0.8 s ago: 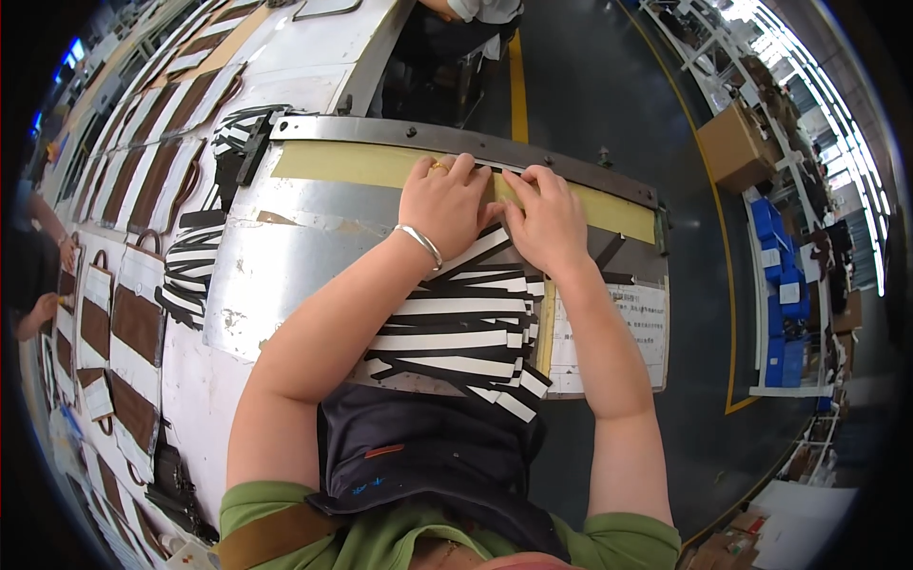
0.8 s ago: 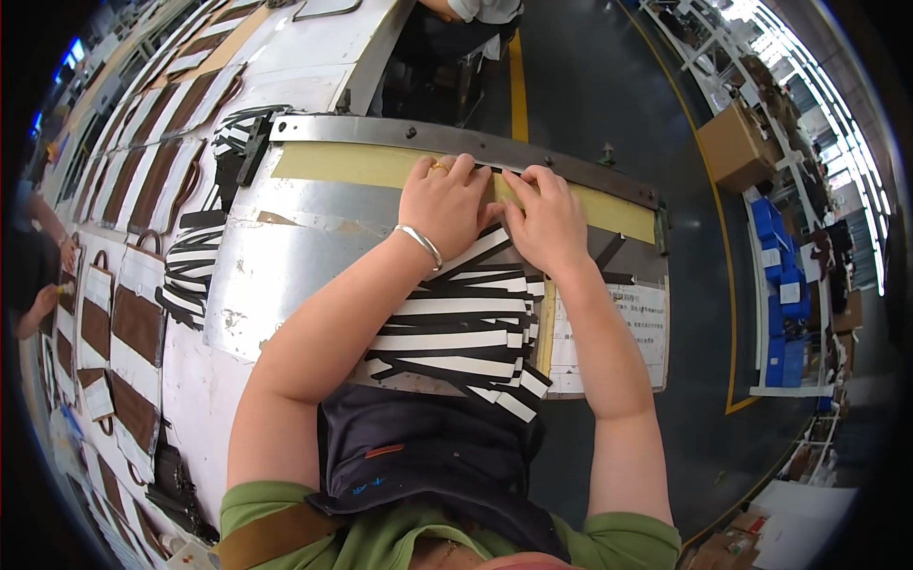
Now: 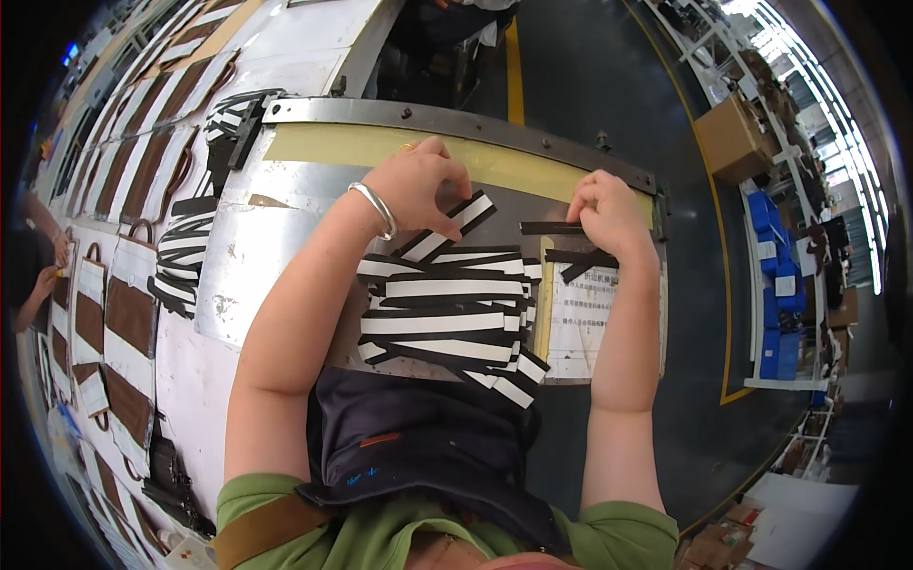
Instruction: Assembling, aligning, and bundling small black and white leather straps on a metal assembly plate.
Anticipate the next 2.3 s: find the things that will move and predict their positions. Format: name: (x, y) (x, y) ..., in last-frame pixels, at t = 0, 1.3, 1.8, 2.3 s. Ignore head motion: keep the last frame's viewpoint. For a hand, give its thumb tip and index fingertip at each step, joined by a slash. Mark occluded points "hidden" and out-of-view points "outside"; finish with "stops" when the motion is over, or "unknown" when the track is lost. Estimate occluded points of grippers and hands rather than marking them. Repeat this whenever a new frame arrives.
black and white leather strap: (448, 228) (491, 162) (484, 149) (494, 159)
bunch of black and white straps: (454, 264) (447, 222) (395, 208) (395, 208)
left hand: (448, 239)/(459, 197) (447, 263)/(446, 202) (496, 199)/(482, 154) (494, 198)/(477, 156)
right hand: (570, 207)/(555, 199) (527, 186)/(517, 165) (514, 183)/(515, 158) (515, 184)/(515, 159)

